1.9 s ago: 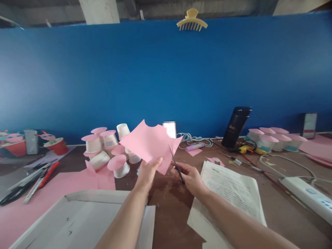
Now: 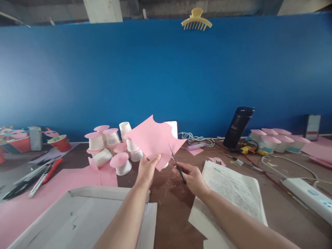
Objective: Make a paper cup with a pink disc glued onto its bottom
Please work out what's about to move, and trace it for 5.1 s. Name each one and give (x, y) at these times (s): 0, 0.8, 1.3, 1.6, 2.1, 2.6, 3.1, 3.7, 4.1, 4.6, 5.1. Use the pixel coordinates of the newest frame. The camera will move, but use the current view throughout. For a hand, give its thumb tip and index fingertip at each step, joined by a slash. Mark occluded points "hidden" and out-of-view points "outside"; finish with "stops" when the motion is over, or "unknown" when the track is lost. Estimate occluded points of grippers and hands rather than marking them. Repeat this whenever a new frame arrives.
pink paper sheet with curved cutouts: (155, 140) (157, 140) (158, 139) (157, 139) (158, 139) (160, 138) (161, 138) (163, 139) (164, 139) (165, 141) (168, 151)

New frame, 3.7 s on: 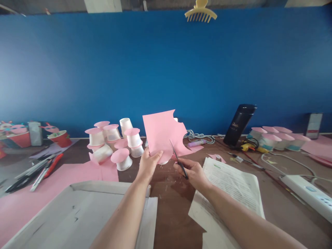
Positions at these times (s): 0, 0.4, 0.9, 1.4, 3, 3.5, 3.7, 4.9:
pink paper sheet with curved cutouts: (163, 135) (165, 135) (166, 137) (168, 147) hidden (170, 149) stops
right hand: (175, 166)/(174, 166) (175, 166)/(173, 165) (175, 166)/(172, 160) (175, 165)/(172, 158) (173, 166)/(170, 162) stops

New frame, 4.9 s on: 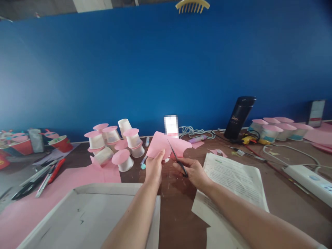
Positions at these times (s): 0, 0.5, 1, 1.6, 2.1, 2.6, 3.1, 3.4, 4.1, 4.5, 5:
black-handled scissors: (177, 160) (176, 161) (177, 159) (177, 160) (176, 162) (177, 161) (177, 160) (177, 161) (173, 168) (177, 162) (178, 159)
pink paper sheet with curved cutouts: (170, 145) (170, 146) (172, 146) (172, 146) (173, 146) (174, 147) (174, 147) (174, 147) (170, 150) (175, 150) (180, 144)
right hand: (174, 165)/(171, 160) (173, 166)/(170, 160) (174, 165)/(171, 160) (173, 165)/(171, 160) (172, 166)/(170, 162) (174, 166)/(170, 159) (173, 166)/(170, 160) (173, 166)/(171, 161) (169, 169)/(166, 172) (174, 163)/(172, 164) (175, 163)/(172, 158)

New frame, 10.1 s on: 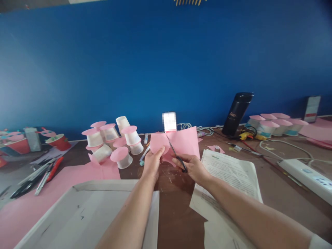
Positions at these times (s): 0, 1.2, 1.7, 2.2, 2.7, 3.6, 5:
pink paper sheet with curved cutouts: (182, 144) (181, 147) (182, 147) (182, 147) (182, 148) (179, 150) (179, 152)

